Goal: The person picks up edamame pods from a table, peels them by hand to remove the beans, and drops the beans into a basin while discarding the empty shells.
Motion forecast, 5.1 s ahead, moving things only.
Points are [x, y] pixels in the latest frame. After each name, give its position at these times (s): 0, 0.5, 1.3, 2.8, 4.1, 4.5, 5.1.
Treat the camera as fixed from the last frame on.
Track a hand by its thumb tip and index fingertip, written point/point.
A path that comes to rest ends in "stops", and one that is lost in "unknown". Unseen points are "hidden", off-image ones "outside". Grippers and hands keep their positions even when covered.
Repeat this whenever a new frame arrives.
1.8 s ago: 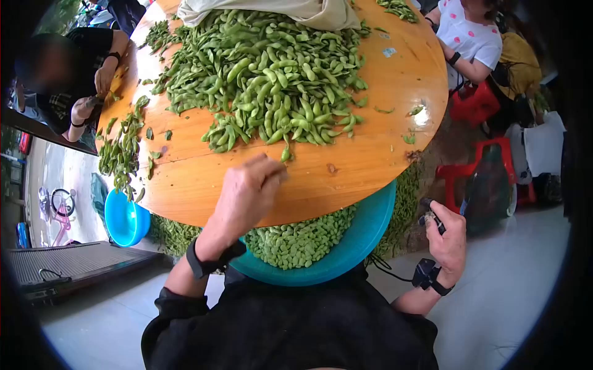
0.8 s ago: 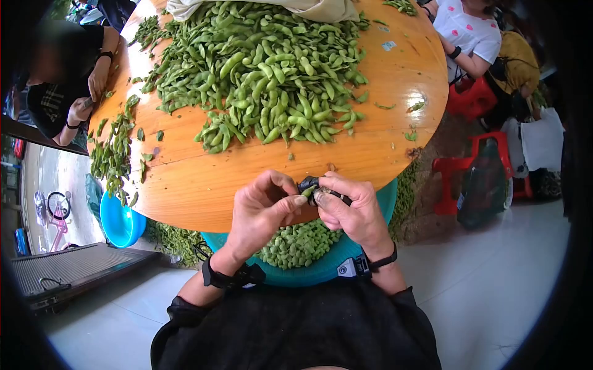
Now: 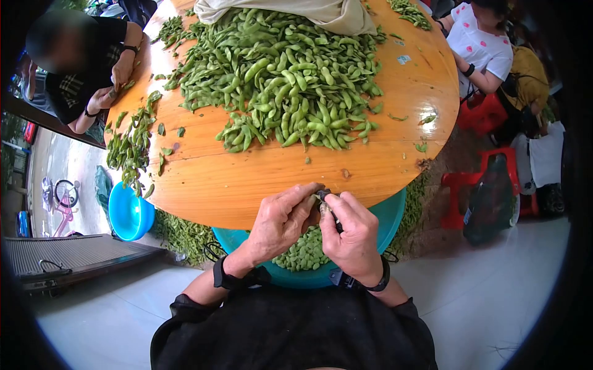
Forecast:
black peeling tool: [330, 205] [451, 220] [429, 211] [336, 191] [340, 193] [414, 195] [429, 204]
bunch of edamame pods: [239, 133] [239, 133] [327, 152] [315, 159] stops
green edamame pod: hidden hidden hidden [317, 190] [323, 196] [396, 199] hidden
left hand: [313, 203]/[320, 192] [307, 248]/[308, 229] [306, 171]/[317, 136] [310, 186]/[311, 182] [312, 192]/[314, 193] [259, 165]/[266, 162] [267, 164]/[266, 158]
right hand: [324, 210]/[324, 198] [449, 221]/[451, 207] [427, 210]/[428, 198] [327, 198]/[321, 181] [331, 200]/[323, 187] [411, 203]/[404, 189] [424, 207]/[423, 193]

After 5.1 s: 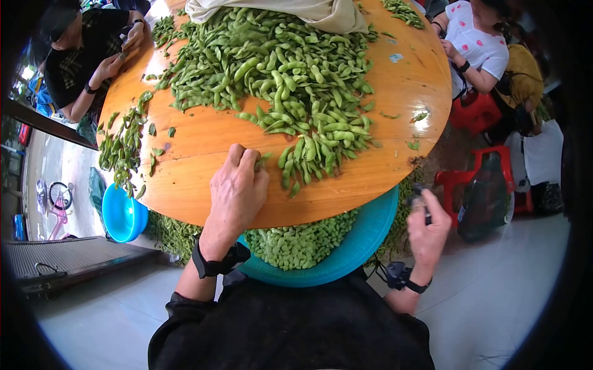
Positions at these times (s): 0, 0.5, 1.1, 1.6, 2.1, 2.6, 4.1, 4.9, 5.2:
black peeling tool: [422, 202] [328, 190] [323, 192] [330, 203] [319, 206] [321, 207] [327, 200] [322, 209] [350, 217]
green edamame pod: [261, 162] [307, 189] [312, 203] [305, 199] [298, 204] [301, 205] hidden hidden hidden
green edamame pod: [295, 189] [295, 189] [295, 189] [295, 189] hidden hidden [311, 199] [309, 218] hidden
left hand: [257, 163]/[256, 157] [297, 195]/[294, 195] [296, 197]/[303, 206] [305, 208]/[305, 210] [296, 204]/[314, 198] [297, 208]/[314, 193] [304, 206]/[302, 211] [306, 220]/[299, 226] [306, 236]/[305, 233]
right hand: [416, 205]/[416, 191] [322, 201]/[311, 183] [327, 198]/[312, 190] [321, 210]/[316, 198] [317, 216]/[314, 204] [320, 213]/[319, 201] [319, 207]/[309, 192] [325, 220]/[319, 208] [341, 229]/[340, 207]

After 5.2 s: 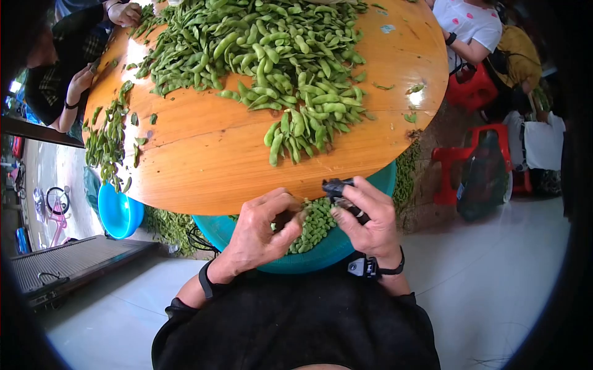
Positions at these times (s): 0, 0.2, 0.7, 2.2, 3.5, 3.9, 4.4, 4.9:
black peeling tool: [345, 196] [354, 191] [437, 179] [325, 174] [318, 184] [311, 188] [437, 205] [378, 176]
green edamame pod: hidden hidden hidden [308, 163] [296, 177] [290, 175] [414, 209] hidden
left hand: [298, 219]/[297, 216] [321, 216]/[329, 205] [318, 147]/[311, 136] [297, 176]/[290, 167] [284, 176]/[294, 183] [286, 192]/[285, 164] [283, 217]/[287, 203] [263, 156]/[259, 146]
right hand: [335, 210]/[333, 186] [343, 200]/[345, 186] [429, 176]/[439, 167] [317, 182]/[304, 167] [308, 188]/[295, 182] [302, 189]/[300, 177] [433, 212]/[427, 203] [371, 182]/[364, 167]

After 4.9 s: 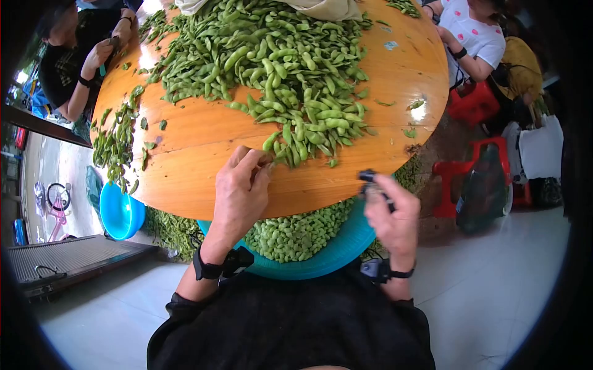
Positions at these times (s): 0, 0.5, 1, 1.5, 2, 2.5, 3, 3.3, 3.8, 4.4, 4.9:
black peeling tool: [376, 188] [321, 184] [326, 185] [336, 194] [335, 198] [323, 189] [327, 186] [331, 193] [332, 200] [331, 199] [352, 217]
green edamame pod: [270, 162] [304, 177] [312, 179] [313, 188] [314, 193] [308, 183] [311, 184] [312, 188] [310, 194] [309, 197] [330, 213]
left hand: [269, 166]/[266, 157] [291, 183]/[288, 183] [310, 187]/[301, 177] [325, 189]/[316, 186] [306, 193]/[313, 181] [308, 188]/[322, 174] [307, 184]/[323, 181] [312, 193]/[325, 186] [306, 200]/[319, 206] [307, 209]/[319, 207] [326, 222]/[335, 224]
right hand: [369, 194]/[364, 179] [312, 191]/[300, 178] [319, 188]/[313, 176] [321, 205]/[310, 201] [328, 202]/[325, 190] [322, 197]/[323, 181] [325, 196]/[325, 182] [328, 197]/[328, 184] [328, 201]/[326, 189] [327, 201]/[326, 190] [345, 219]/[342, 209]

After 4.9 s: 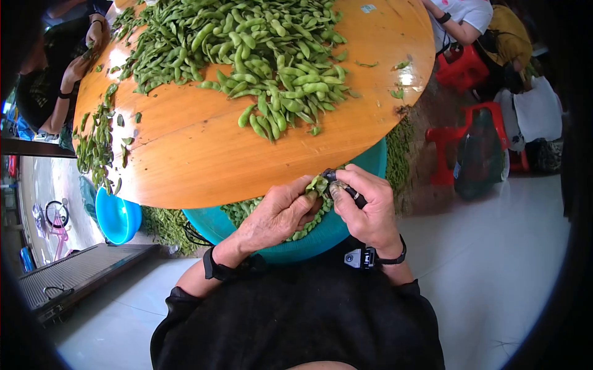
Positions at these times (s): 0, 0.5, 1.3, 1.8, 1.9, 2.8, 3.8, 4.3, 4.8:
black peeling tool: [343, 187] [407, 190] [307, 193] [354, 188] [397, 177] [434, 148] [297, 143] [297, 162] [284, 162]
green edamame pod: [246, 116] [246, 116] [246, 116] [246, 116] [246, 116] [241, 112] [279, 140] [276, 159] [269, 169]
left hand: [314, 195]/[325, 197] [285, 240]/[291, 233] [278, 252]/[283, 242] [281, 250]/[286, 239] [275, 245]/[281, 236] [239, 122]/[241, 110] [268, 142]/[259, 139] [275, 170]/[269, 143] [273, 170]/[285, 148]
right hand: [334, 191]/[330, 179] [402, 194]/[399, 183] [304, 198]/[300, 182] [350, 202]/[346, 175] [384, 188]/[387, 160] [431, 147]/[437, 137] [289, 153]/[276, 143] [290, 168]/[282, 153] [287, 179]/[278, 159]

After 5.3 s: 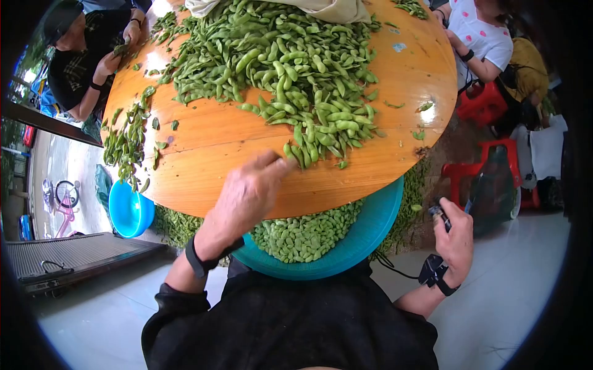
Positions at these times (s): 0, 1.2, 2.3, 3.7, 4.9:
black peeling tool: [440, 216] [323, 177] [316, 183] [345, 190] [323, 200]
green edamame pod: [289, 153] [304, 178] [302, 183] hidden hidden
green edamame pod: [298, 155] [298, 155] [298, 155] [295, 168] [311, 203]
left hand: [276, 180]/[291, 164] [297, 186]/[290, 183] [303, 184]/[309, 180] [297, 172]/[295, 161] [314, 204]/[310, 204]
right hand: [439, 215]/[439, 202] [315, 182]/[304, 170] [313, 192]/[313, 178] [341, 194]/[337, 177] [320, 209]/[317, 193]

